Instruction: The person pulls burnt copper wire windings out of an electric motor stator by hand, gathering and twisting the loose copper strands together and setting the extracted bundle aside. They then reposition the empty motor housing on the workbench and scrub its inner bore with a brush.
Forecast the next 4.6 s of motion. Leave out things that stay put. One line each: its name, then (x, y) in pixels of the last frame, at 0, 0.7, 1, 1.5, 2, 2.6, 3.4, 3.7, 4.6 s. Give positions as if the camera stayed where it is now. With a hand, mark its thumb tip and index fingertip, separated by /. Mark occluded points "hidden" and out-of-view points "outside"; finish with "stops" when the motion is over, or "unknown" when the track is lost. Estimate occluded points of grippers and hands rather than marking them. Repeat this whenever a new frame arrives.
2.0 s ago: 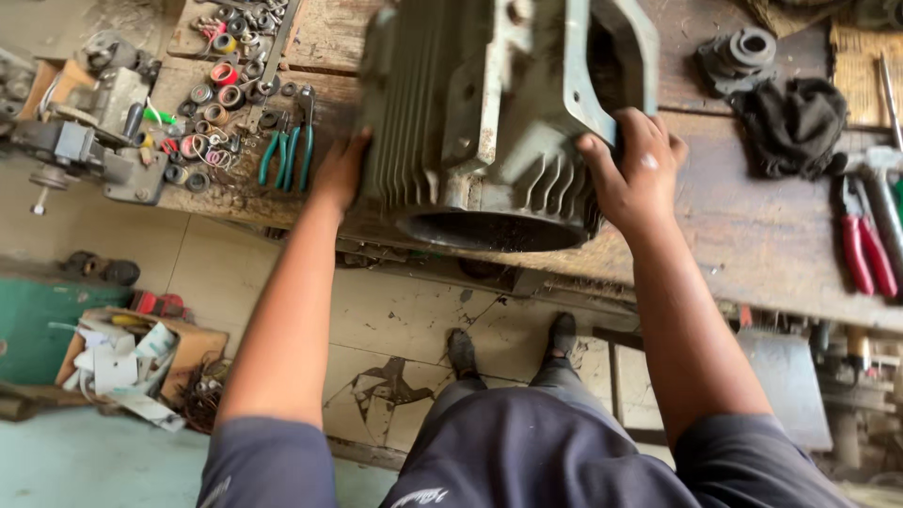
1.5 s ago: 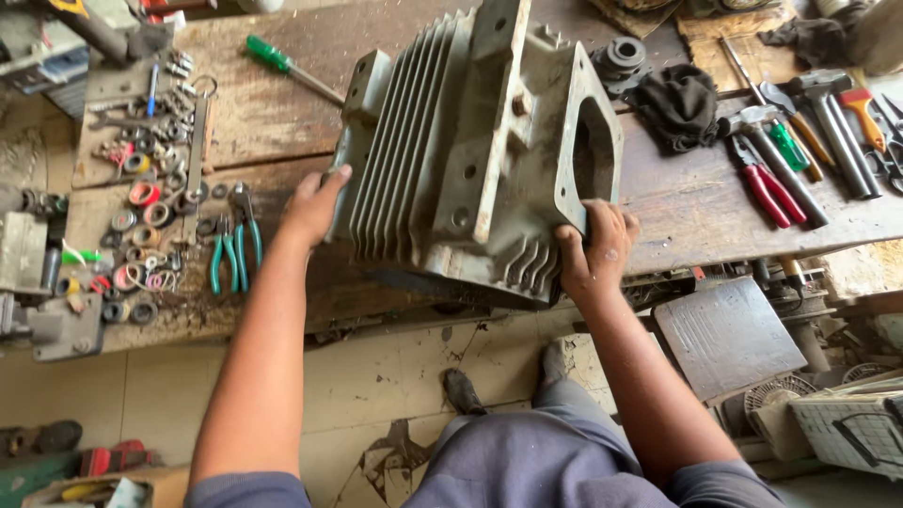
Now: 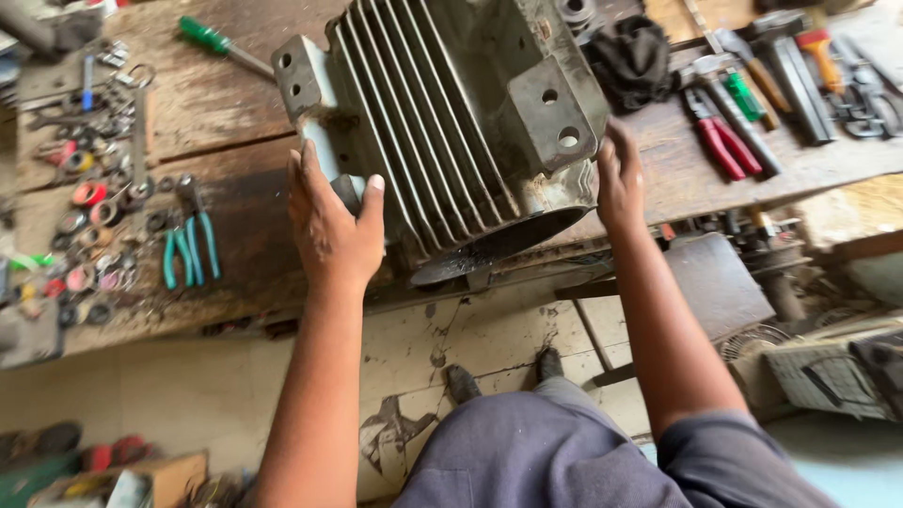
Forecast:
grey finned motor housing: (444, 127) (477, 105) (442, 121) (381, 157) (334, 206) (398, 153) (496, 129) (475, 133) (442, 122)
left hand: (375, 182)/(304, 140) (416, 157)/(367, 110) (376, 173)/(324, 116) (304, 221)/(257, 164) (253, 280)/(215, 227) (303, 242)/(261, 192) (400, 140)/(347, 118) (401, 153)/(358, 133) (356, 190)/(323, 168)
right hand: (599, 144)/(603, 122) (638, 232)/(642, 217) (651, 198)/(660, 187) (653, 191)/(666, 184) (647, 203)/(660, 197) (630, 153)/(623, 136) (623, 11)/(577, 34) (670, 89)/(654, 98) (606, 218)/(607, 224)

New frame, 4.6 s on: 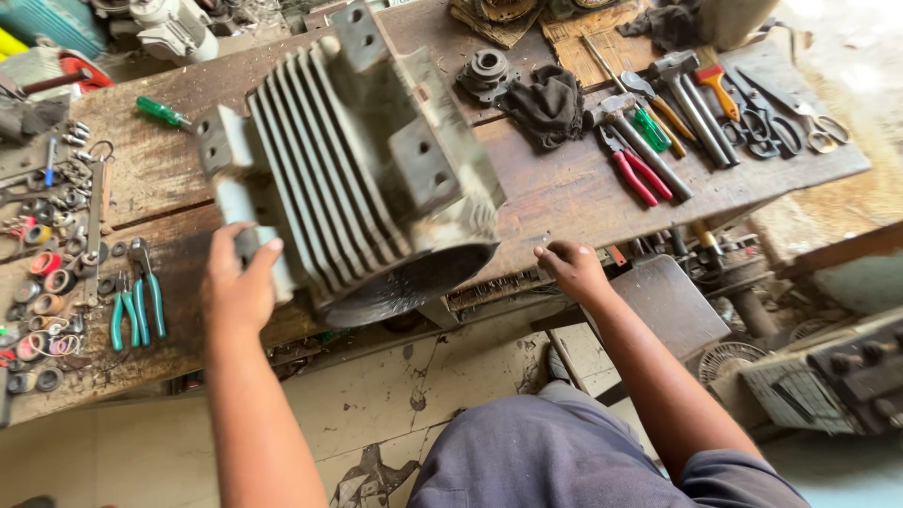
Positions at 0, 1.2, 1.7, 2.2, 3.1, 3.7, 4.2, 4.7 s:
grey finned motor housing: (360, 176) (305, 219) (302, 223) (306, 225) (316, 233) (316, 240) stops
left hand: (277, 246)/(247, 228) (185, 305)/(177, 280) (183, 312)/(173, 285) (184, 310)/(174, 285) (191, 308)/(179, 285) stops
right hand: (537, 251)/(542, 256) (550, 232)/(557, 223) stops

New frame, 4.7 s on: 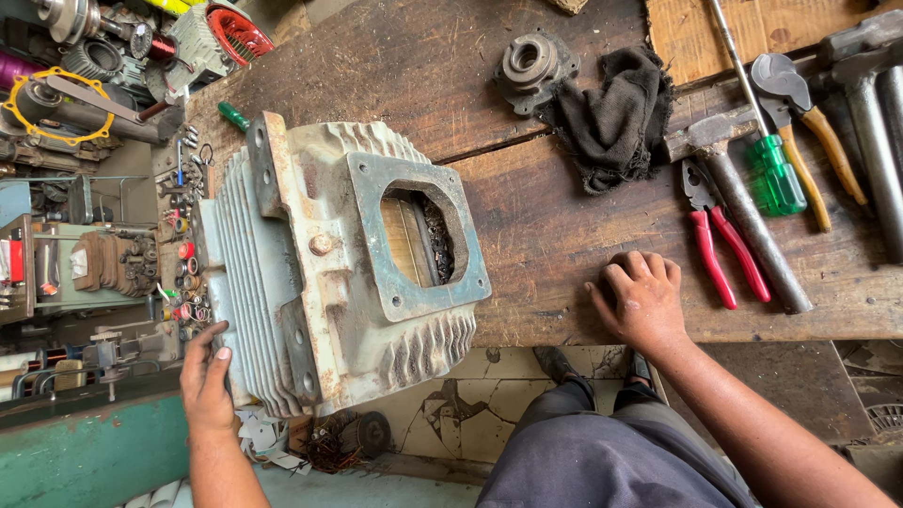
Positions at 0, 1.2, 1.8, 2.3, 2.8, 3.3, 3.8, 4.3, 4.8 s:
grey finned motor housing: (339, 265) (341, 263) (338, 288) (339, 286) (340, 268) (336, 264) (335, 272) (330, 282) (319, 328)
left hand: (226, 354)/(220, 327) (226, 352)/(221, 326) (224, 366)/(218, 340) (227, 364)/(220, 337) (226, 354)/(218, 326) (225, 352)/(220, 325) (221, 359)/(216, 330) (215, 365)/(212, 337) (199, 396)/(195, 371)
right hand: (592, 289)/(608, 275) (592, 291)/(606, 275) (591, 294)/(609, 281) (591, 294)/(609, 278) (587, 290)/(606, 274) (587, 288)/(606, 273) (587, 290)/(606, 279) (585, 292)/(605, 282) (587, 306)/(607, 301)

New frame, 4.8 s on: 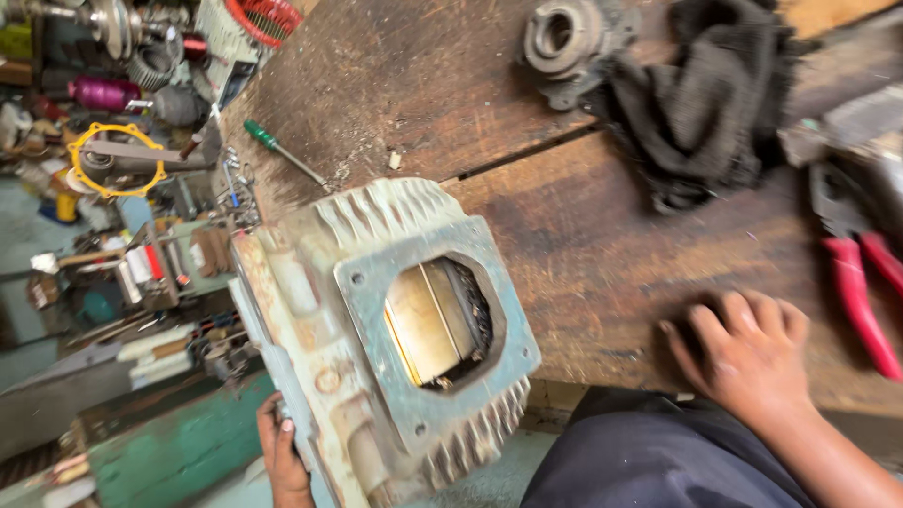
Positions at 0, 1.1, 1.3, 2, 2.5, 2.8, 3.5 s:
grey finned motor housing: (384, 339) (370, 343) (394, 301) (359, 333) (355, 343) (348, 351) (391, 269)
left hand: (288, 424)/(282, 396) (283, 430)/(278, 404) (293, 410)/(285, 382) (311, 373)/(296, 364) (313, 370)/(298, 360) (342, 390)/(312, 368) (342, 352)/(322, 337)
right hand: (672, 328)/(698, 322) (671, 335)/(700, 326) (691, 313)/(723, 305) (499, 413)/(524, 394) (496, 410)/(550, 377) (488, 433)/(541, 375) outside

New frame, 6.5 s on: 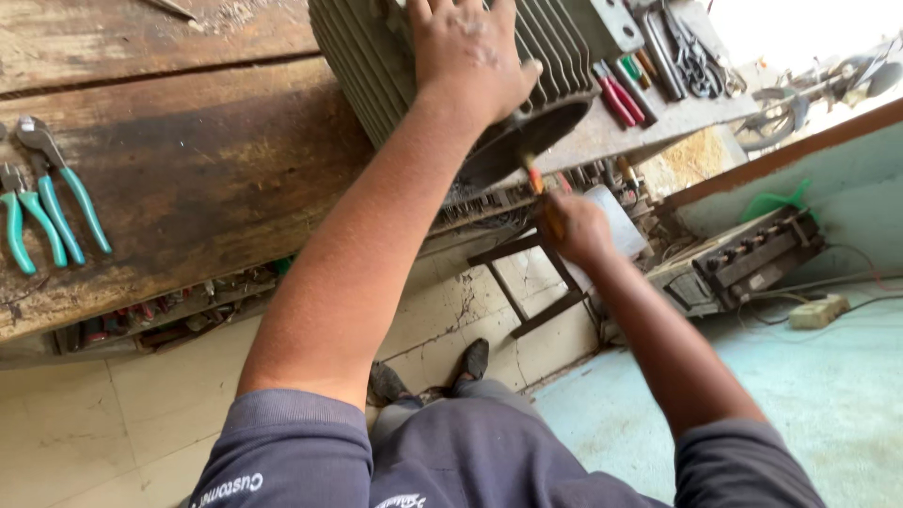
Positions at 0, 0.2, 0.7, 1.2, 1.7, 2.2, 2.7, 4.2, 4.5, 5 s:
grey finned motor housing: hidden (465, 66) (463, 49) (493, 38) (471, 47) (457, 55) (447, 53) (404, 59) stops
paintbrush with orange handle: (538, 183) (541, 184) (524, 193) (525, 177) (517, 193) (481, 155) (448, 170) (457, 164) (451, 152) (449, 193)
right hand: (550, 200)/(550, 189) (547, 196)/(551, 184) (537, 203)/(542, 189) (562, 194)/(525, 182) (486, 207)/(462, 196) (475, 179)/(450, 168) (434, 171)/(414, 174) (459, 180)/(437, 167) (463, 164)/(433, 159) (458, 183)/(437, 188)

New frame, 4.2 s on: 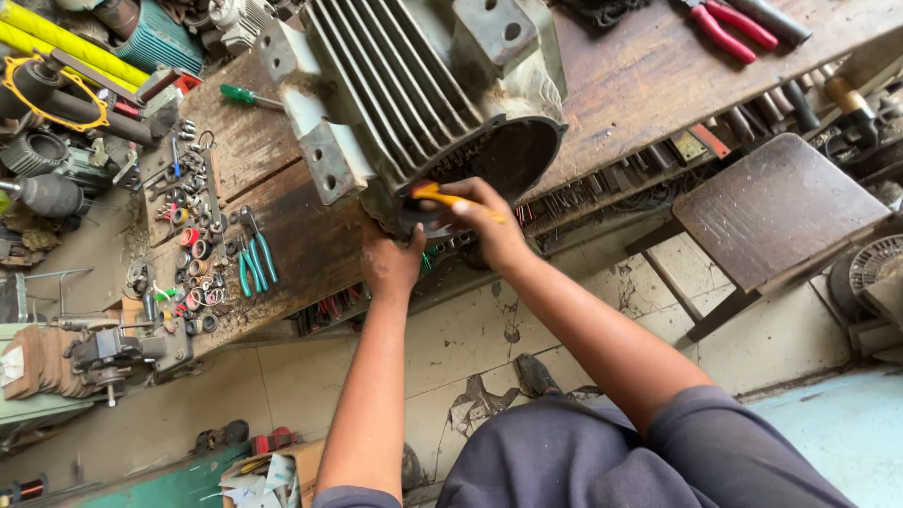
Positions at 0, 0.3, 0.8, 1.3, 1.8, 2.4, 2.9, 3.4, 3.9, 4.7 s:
paintbrush with orange handle: (439, 196) (451, 179) (458, 217) (476, 233) (455, 198) (460, 199) (492, 189) (538, 152) (529, 161) (551, 174)
left hand: (420, 228)/(362, 199) (422, 237)/(357, 201) (420, 242)/(357, 198) (417, 243)/(360, 195) (439, 227)/(380, 189) (442, 224)/(384, 186) stops
right hand: (463, 205)/(451, 194) (481, 183)/(460, 182) (481, 202)/(471, 208) (499, 221)/(490, 222) (480, 194)/(489, 181) (472, 192)/(478, 178) (490, 195)/(498, 186) (527, 176)/(545, 164) (517, 185)/(528, 166) (538, 206)/(554, 189)

